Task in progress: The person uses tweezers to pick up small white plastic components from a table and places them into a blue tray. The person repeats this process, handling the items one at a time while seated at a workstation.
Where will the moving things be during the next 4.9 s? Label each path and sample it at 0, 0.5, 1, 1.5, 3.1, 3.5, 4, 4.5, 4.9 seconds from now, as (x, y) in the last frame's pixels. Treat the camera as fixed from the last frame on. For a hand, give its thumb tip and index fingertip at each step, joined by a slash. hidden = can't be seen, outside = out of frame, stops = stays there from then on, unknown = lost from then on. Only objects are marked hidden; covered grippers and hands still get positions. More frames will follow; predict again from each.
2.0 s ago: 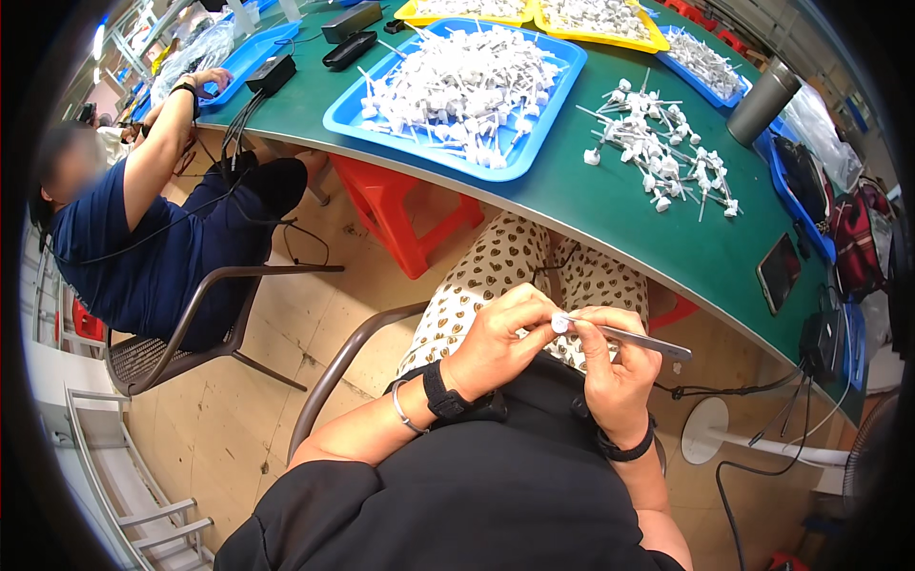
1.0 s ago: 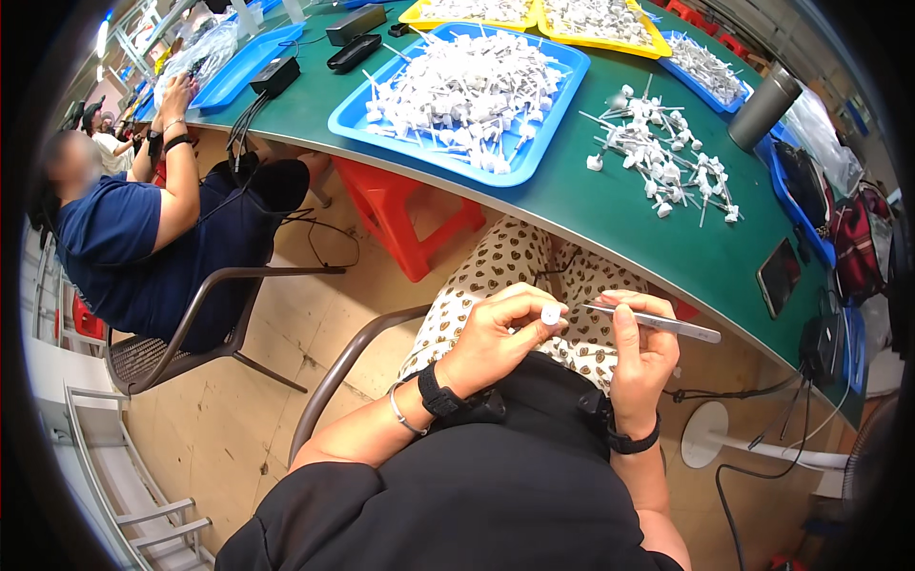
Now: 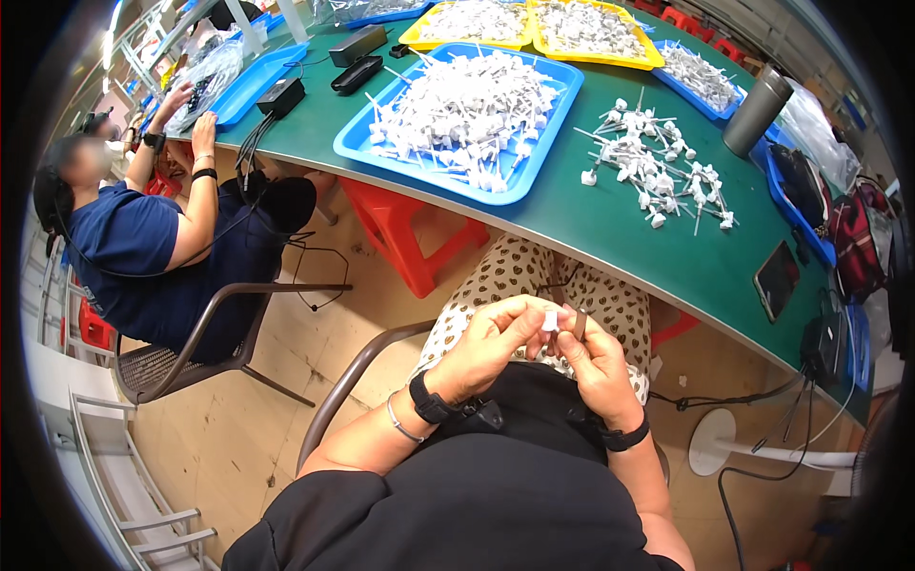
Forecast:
metal tweezers: (580, 324) (591, 322) (602, 320) (641, 329) (688, 325) (698, 321) (660, 325) (643, 332) (641, 331)
white plastic component with stem: (589, 177) (589, 177) (589, 177) (589, 177) hidden hidden (566, 317) (563, 322) (567, 326)
left hand: (546, 314)/(562, 317) (553, 318)/(564, 331) (569, 331)/(573, 317) (553, 332)/(551, 318) (591, 187)/(587, 188) (618, 189)/(618, 185) (563, 331)/(574, 324) (562, 338)/(572, 333) (571, 343)/(580, 331)
right hand: (558, 336)/(551, 329) (562, 336)/(563, 330) (581, 323)/(572, 313) (643, 328)/(616, 299) (681, 319)/(672, 299) (691, 319)/(683, 295) (631, 325)/(636, 303) (603, 331)/(611, 313) (606, 329)/(612, 311)

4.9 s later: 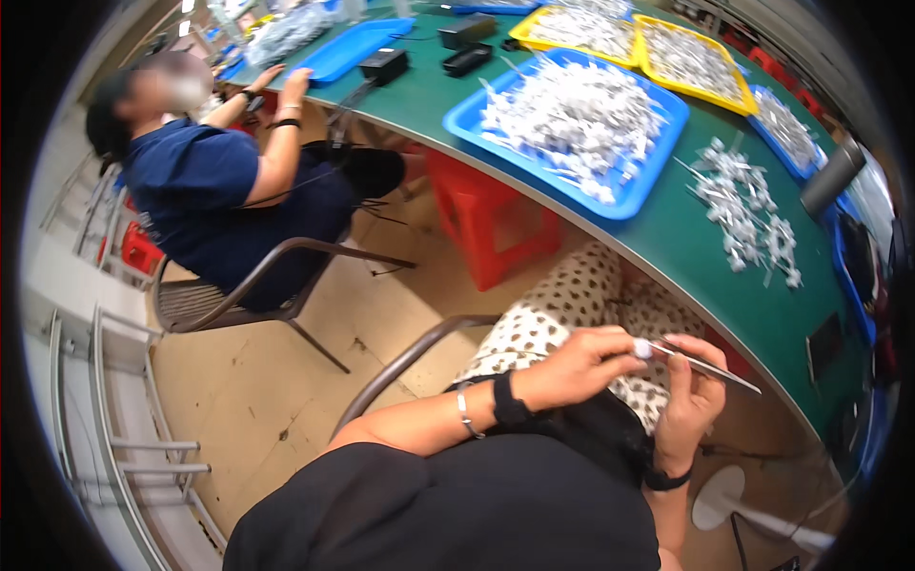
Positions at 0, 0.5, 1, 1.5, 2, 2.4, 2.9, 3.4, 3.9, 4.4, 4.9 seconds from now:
metal tweezers: (705, 367) (700, 371) (698, 373) (700, 369) (698, 372) (694, 375) (696, 383) (701, 372) (702, 372) (696, 380) (693, 379)
white plastic component with stem: (642, 348) (628, 350) stops
right hand: (674, 358)/(684, 342) (661, 359)/(670, 348) (659, 358)/(665, 349) (666, 357)/(668, 349) (660, 357)/(664, 351) (651, 359)/(655, 356) (652, 365)/(662, 354) (668, 360)/(670, 350) (664, 360)/(669, 350) (653, 363)/(661, 352) (650, 362)/(657, 355)

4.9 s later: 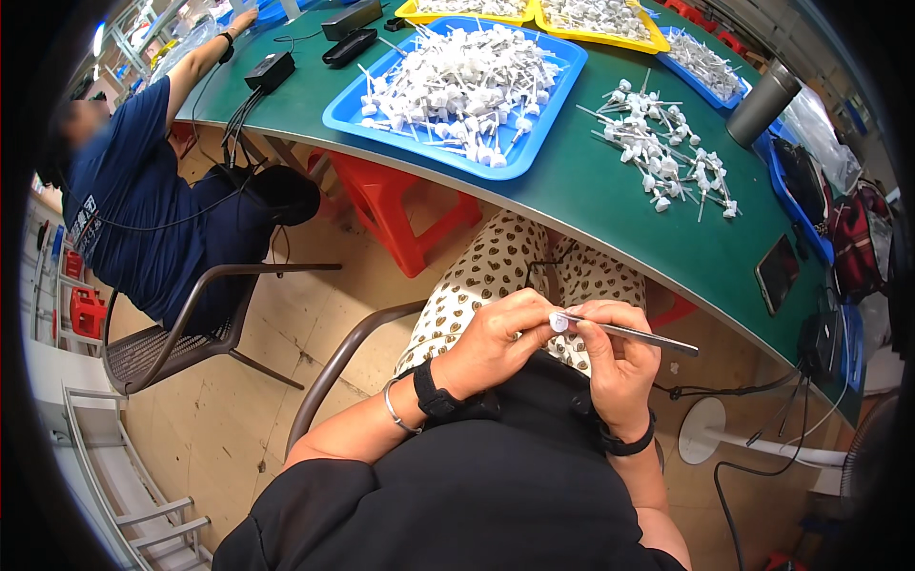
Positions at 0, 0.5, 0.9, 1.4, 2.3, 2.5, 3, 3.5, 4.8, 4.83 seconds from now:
metal tweezers: (632, 334) (635, 332) (637, 329) (635, 334) (635, 328) (634, 329) (636, 327) (634, 334) (655, 328) (655, 327)
white plastic component with stem: (559, 321) (558, 320) (558, 321) (560, 325) (556, 318) (557, 318) (556, 320) (555, 319) (549, 301) (549, 301)
left hand: (557, 329)/(566, 316) (556, 330)/(568, 315) (555, 324)/(570, 311) (554, 328)/(571, 315) (553, 324)/(567, 314) (552, 323)/(564, 312) (554, 326)/(564, 315) (551, 328)/(564, 314) (550, 325)/(561, 285) (550, 324)/(561, 286)
right hand: (580, 324)/(586, 315) (584, 323)/(589, 312) (587, 321)/(592, 310) (582, 325)/(587, 317) (588, 320)/(594, 304) (584, 321)/(590, 308) (587, 318)/(590, 308) (587, 322)/(589, 314) (612, 318)/(617, 305) (611, 318)/(616, 304)

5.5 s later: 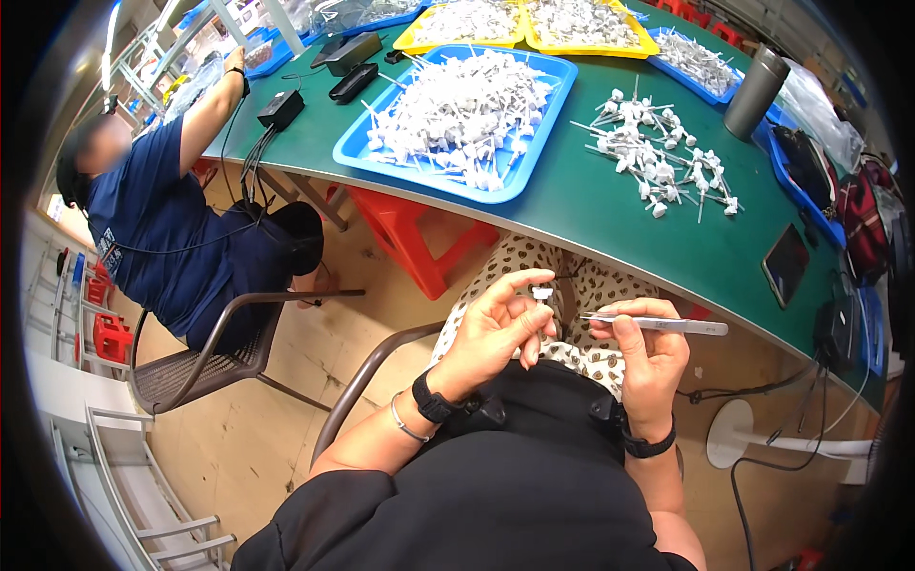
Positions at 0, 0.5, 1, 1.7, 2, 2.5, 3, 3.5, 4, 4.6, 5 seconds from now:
metal tweezers: (656, 324) (667, 321) (695, 318) (707, 317) (709, 318) (669, 322) (645, 333) stops
white plastic component with stem: (542, 294) (502, 189) hidden hidden hidden hidden hidden hidden hidden hidden hidden
white plastic component with stem: hidden hidden hidden hidden (703, 130) (573, 299) (563, 317) (565, 323) (566, 326) stops
left hand: (544, 310)/(549, 274) (509, 203)/(514, 174) (619, 154)/(619, 137) (673, 164)/(676, 160) (691, 151)/(685, 138) (568, 315)/(574, 306) (563, 328)/(563, 319) (565, 329)/(569, 320) (565, 331)/(568, 323) (565, 333)/(569, 326) (565, 337)/(570, 330)
right hand: (621, 318)/(621, 305) (635, 314)/(634, 302) (662, 309)/(664, 297) (684, 306)/(679, 297) (690, 308)/(686, 297) (643, 316)/(642, 300) (602, 326)/(609, 312) (592, 326)/(597, 317) stops

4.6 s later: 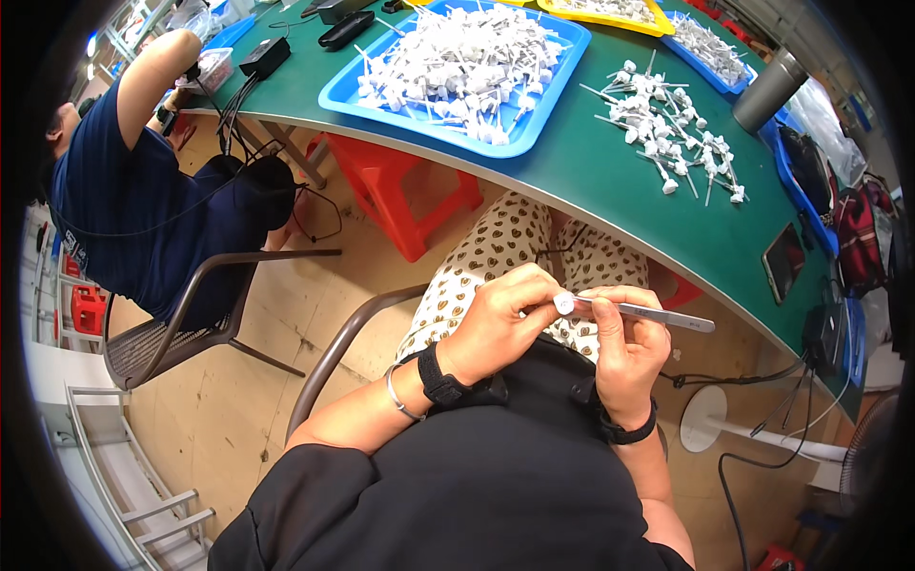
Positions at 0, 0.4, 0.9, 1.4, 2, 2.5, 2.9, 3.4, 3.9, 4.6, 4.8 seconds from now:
right hand: (598, 301)/(598, 295) (598, 301)/(598, 294) (598, 300)/(598, 293) (594, 298)/(594, 287) (595, 298)/(595, 287) (595, 298)/(594, 290) (595, 298)/(594, 289) (592, 299)/(591, 293) (589, 299)/(592, 293) (577, 308)/(581, 302) (592, 301)/(596, 292)

